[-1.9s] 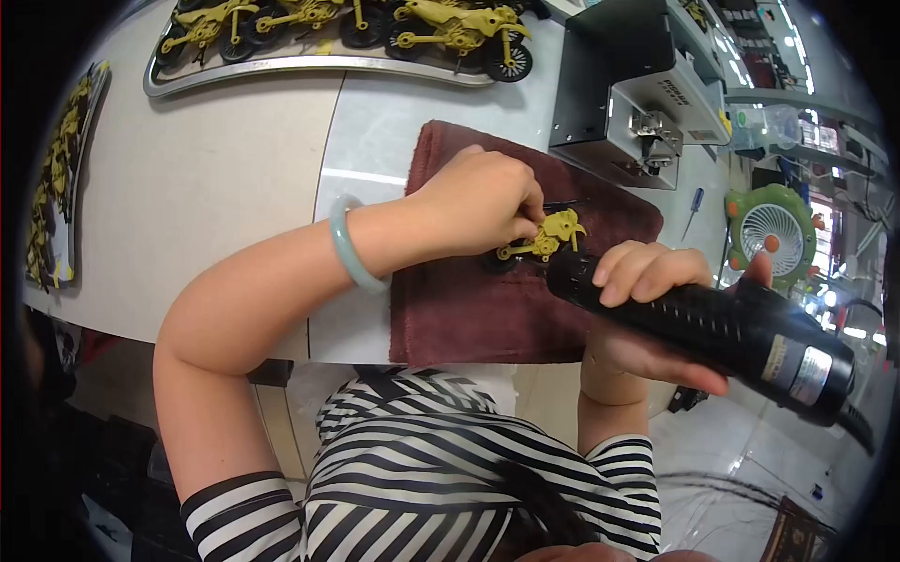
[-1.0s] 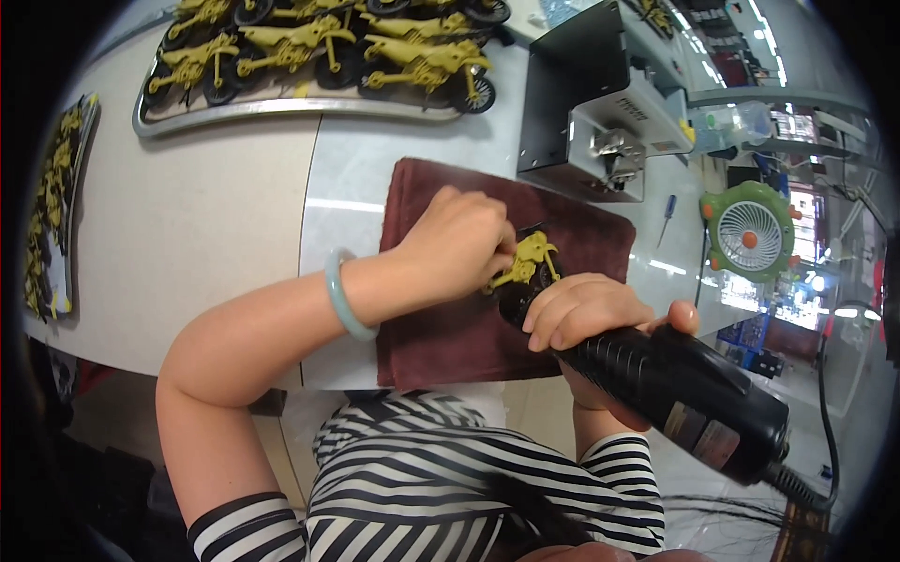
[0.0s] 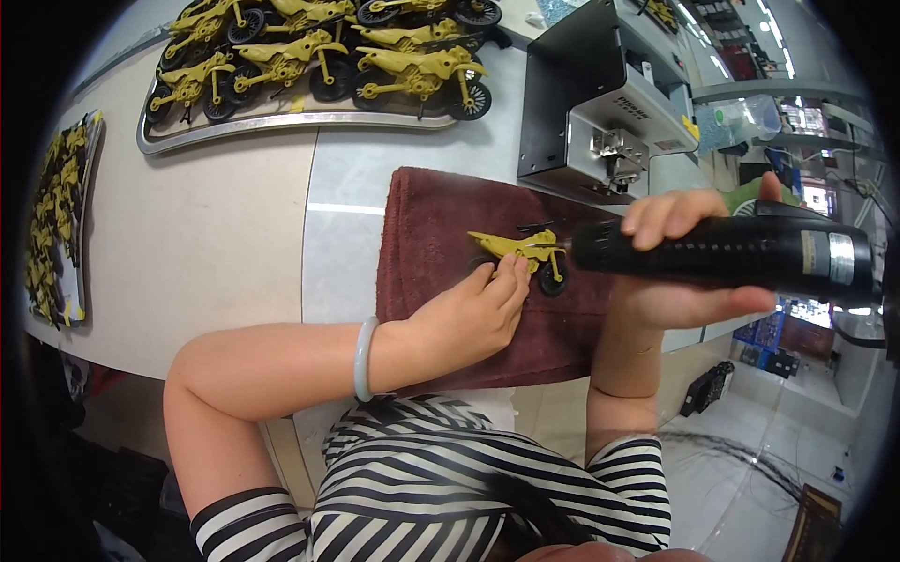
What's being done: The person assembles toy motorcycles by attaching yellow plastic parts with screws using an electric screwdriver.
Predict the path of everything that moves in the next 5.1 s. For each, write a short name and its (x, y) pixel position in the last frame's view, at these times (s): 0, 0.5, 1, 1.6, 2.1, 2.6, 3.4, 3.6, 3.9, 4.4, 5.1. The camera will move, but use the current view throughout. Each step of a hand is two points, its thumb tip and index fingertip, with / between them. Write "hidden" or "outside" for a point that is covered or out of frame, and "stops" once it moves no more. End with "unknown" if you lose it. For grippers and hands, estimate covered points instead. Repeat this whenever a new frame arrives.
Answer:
black electric screwdriver: (731, 254) (655, 214) (700, 257) (690, 252) (686, 265) (690, 266) (768, 188) (779, 197) (761, 171) (722, 272) (697, 269)
yellow toy motorcycle: (520, 254) (511, 258) (514, 256) (263, 399) hidden hidden hidden hidden hidden hidden hidden
yellow toy motorcycle: hidden hidden hidden hidden outside (186, 10) (533, 269) (532, 268) (533, 270) (530, 269) (526, 265)
left hand: (497, 311)/(519, 274) (502, 316)/(511, 284) (497, 312)/(517, 277) (224, 420)/(233, 369) (167, 146)/(173, 136) (168, 44)/(167, 8) (496, 293)/(522, 275) stops
right hand: (778, 346)/(769, 173) (673, 284)/(627, 119) (718, 339)/(694, 135) (722, 280)/(708, 215) (707, 288)/(697, 225) (704, 293)/(695, 222) (785, 226)/(764, 145) (794, 236)/(778, 139) (787, 208)/(753, 119) (739, 334)/(717, 195) (700, 332)/(666, 199)

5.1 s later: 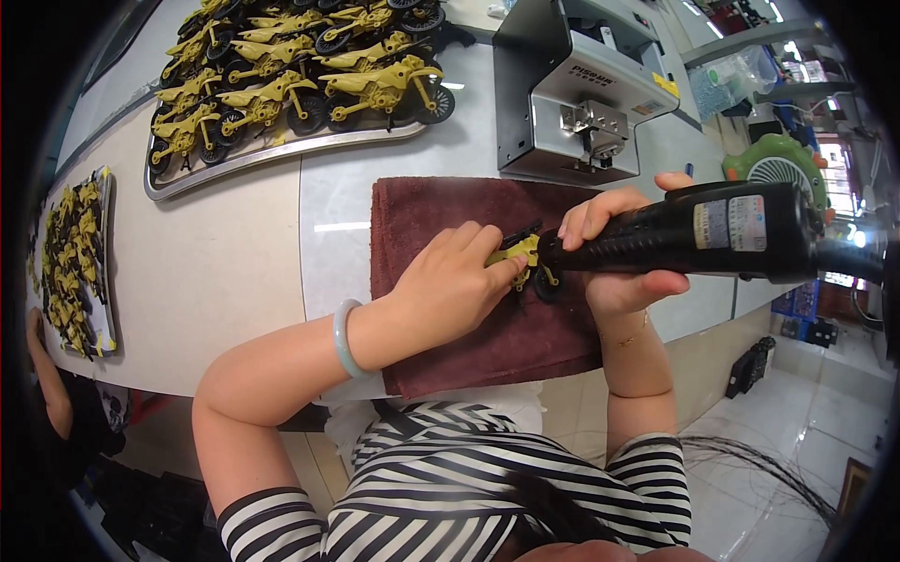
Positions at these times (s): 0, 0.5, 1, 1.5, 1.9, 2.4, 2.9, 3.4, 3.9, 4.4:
black electric screwdriver: (682, 233) (749, 132) (714, 319) (695, 316) (753, 165) (723, 290) (662, 316) (740, 321) (737, 168) (614, 357)
left hand: (496, 286)/(518, 263) (497, 288)/(520, 262) (495, 288)/(519, 263) (498, 290)/(520, 264) (494, 290)/(517, 264) (505, 288)/(522, 265) (506, 287)/(517, 266) (505, 284)/(520, 262) (471, 297)/(517, 260) (476, 297)/(521, 264)
right hand: (691, 304)/(639, 164) (788, 169)/(757, 76) (723, 401)/(741, 239) (702, 393)/(706, 255) (826, 251)/(808, 117) (767, 385)/(766, 195) (681, 384)/(651, 261) (766, 405)/(788, 251) (800, 239)/(758, 105) (639, 457)/(649, 257)

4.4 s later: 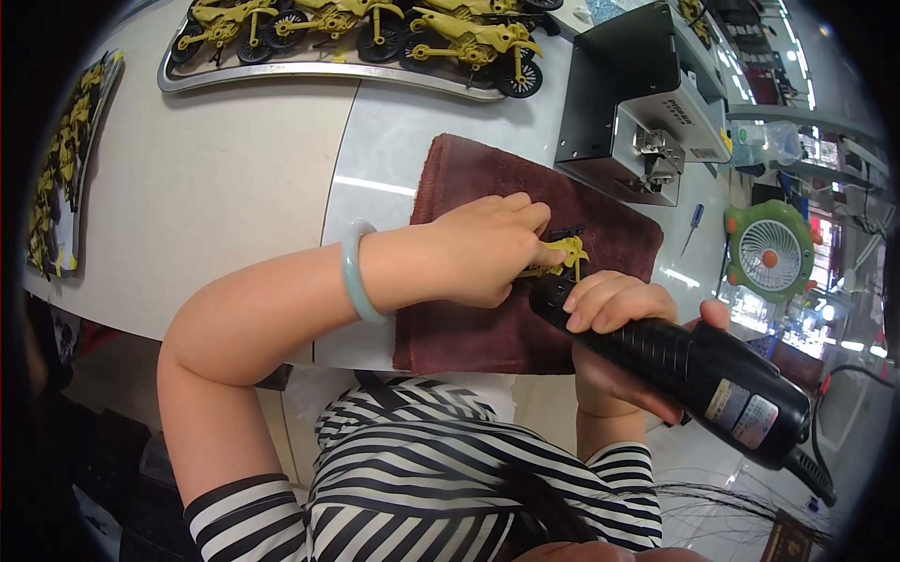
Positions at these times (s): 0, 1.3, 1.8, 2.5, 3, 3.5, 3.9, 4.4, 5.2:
black electric screwdriver: (678, 365) (774, 246) (726, 256) (709, 233) (765, 325) (711, 266) (710, 259) (712, 261) (718, 258)
yellow toy motorcycle: (554, 259) (550, 253) (541, 252) (529, 251) (558, 260) (426, 220) (183, 383) hidden hidden
yellow toy motorcycle: hidden hidden hidden hidden hidden hidden hidden outside (633, 56)
left hand: (502, 278)/(554, 257) (515, 301)/(551, 266) unknown
right hand: (678, 455)/(726, 289) (799, 313)/(791, 185) (735, 331)/(706, 152) (713, 317)/(665, 148) (778, 396)/(801, 275) (726, 296)/(716, 223) (729, 288)/(711, 214) (727, 291)/(717, 223) (712, 271)/(715, 224)

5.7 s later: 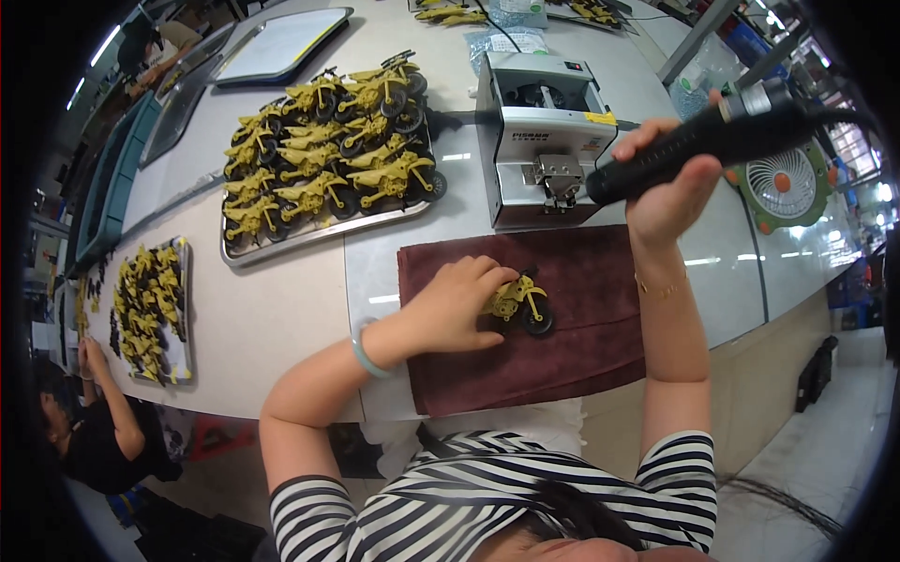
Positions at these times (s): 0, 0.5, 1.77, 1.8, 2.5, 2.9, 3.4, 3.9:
black electric screwdriver: (696, 145) (644, 138) (674, 133) (669, 131) (639, 200) (607, 220) (602, 226) (654, 123)
left hand: (499, 331)/(512, 280) (506, 312)/(516, 286) stops
right hand: (713, 175)/(702, 92) (650, 172)/(633, 87) (719, 146)/(678, 74) (712, 146)/(670, 72) (669, 226)/(632, 133) (607, 260)/(589, 161) (614, 277)/(593, 168) (680, 148)/(649, 71)

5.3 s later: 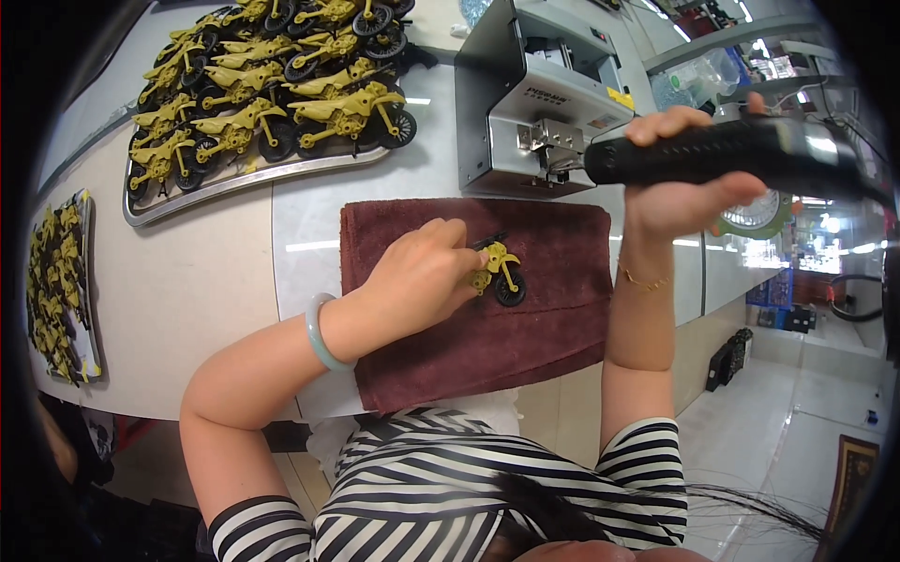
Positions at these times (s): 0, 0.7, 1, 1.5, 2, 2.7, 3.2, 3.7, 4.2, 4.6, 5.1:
black electric screwdriver: (720, 153) (700, 137) (697, 138) (638, 297) (619, 291) (706, 152) (610, 195) (558, 183) (574, 192) (733, 225) (697, 136)
yellow toy motorcycle: (488, 267) (489, 268) (487, 267) (489, 265) (489, 264) (477, 266) (472, 268) (466, 268) (463, 269) (477, 262) (475, 263)
left hand: (465, 289)/(481, 261) (466, 291)/(479, 261) (465, 290)/(478, 261) (469, 288)/(480, 261) (469, 290)/(479, 264) (474, 309)/(487, 273) (478, 325)/(483, 284) (483, 325)/(484, 292) (481, 328)/(484, 293) (474, 319)/(482, 281) (474, 324)/(480, 285)
right hand: (775, 219)/(740, 99) (756, 189)/(723, 87) (746, 178)/(704, 75) (660, 393)/(659, 195) (638, 379)/(604, 231) (751, 201)/(724, 93) (673, 285)/(611, 98) (578, 252)/(509, 117) (561, 293)/(524, 119) (768, 318)/(767, 136) (745, 182)/(711, 86)

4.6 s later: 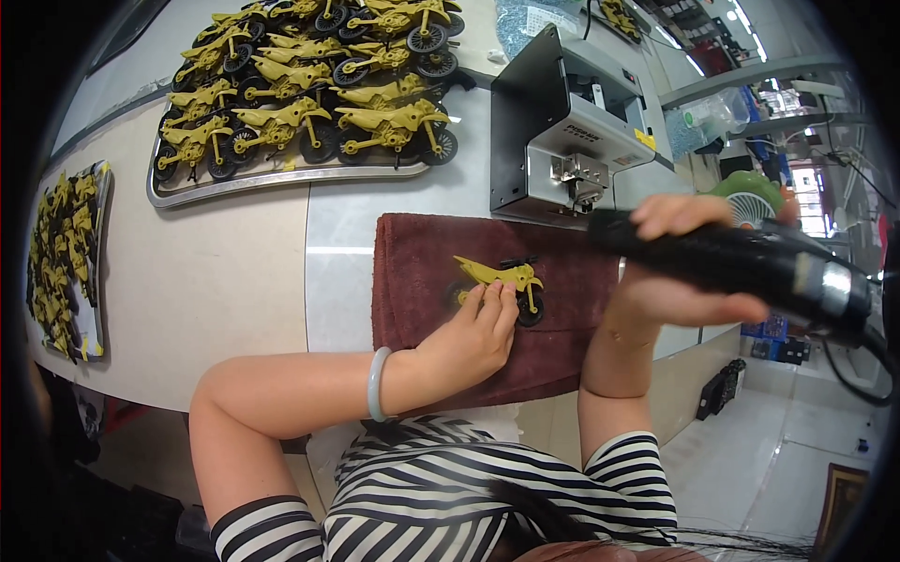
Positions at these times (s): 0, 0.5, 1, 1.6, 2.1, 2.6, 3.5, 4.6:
black electric screwdriver: (734, 263) (709, 184) (623, 309) (590, 300) (723, 370) (663, 252) (656, 246) (665, 247)
yellow toy motorcycle: (499, 282) (498, 283) (497, 281) (499, 282) (499, 283) (447, 241) hidden hidden
yellow toy motorcycle: hidden hidden hidden hidden hidden hidden (235, 15) (401, 118)
left hand: (492, 336)/(502, 300) (492, 340)/(501, 304) (500, 346)/(503, 317) (505, 351)/(514, 324) (493, 332)/(507, 301) (448, 289)/(470, 218) (188, 413)/(183, 387) (370, 158)/(373, 116)
right hand: (760, 341)/(769, 188) (747, 227)/(724, 138) (649, 390)/(633, 219) (611, 378)/(588, 229) (759, 447)/(800, 293) (686, 269)/(661, 212) (682, 257)/(657, 208) (652, 257)/(662, 208)

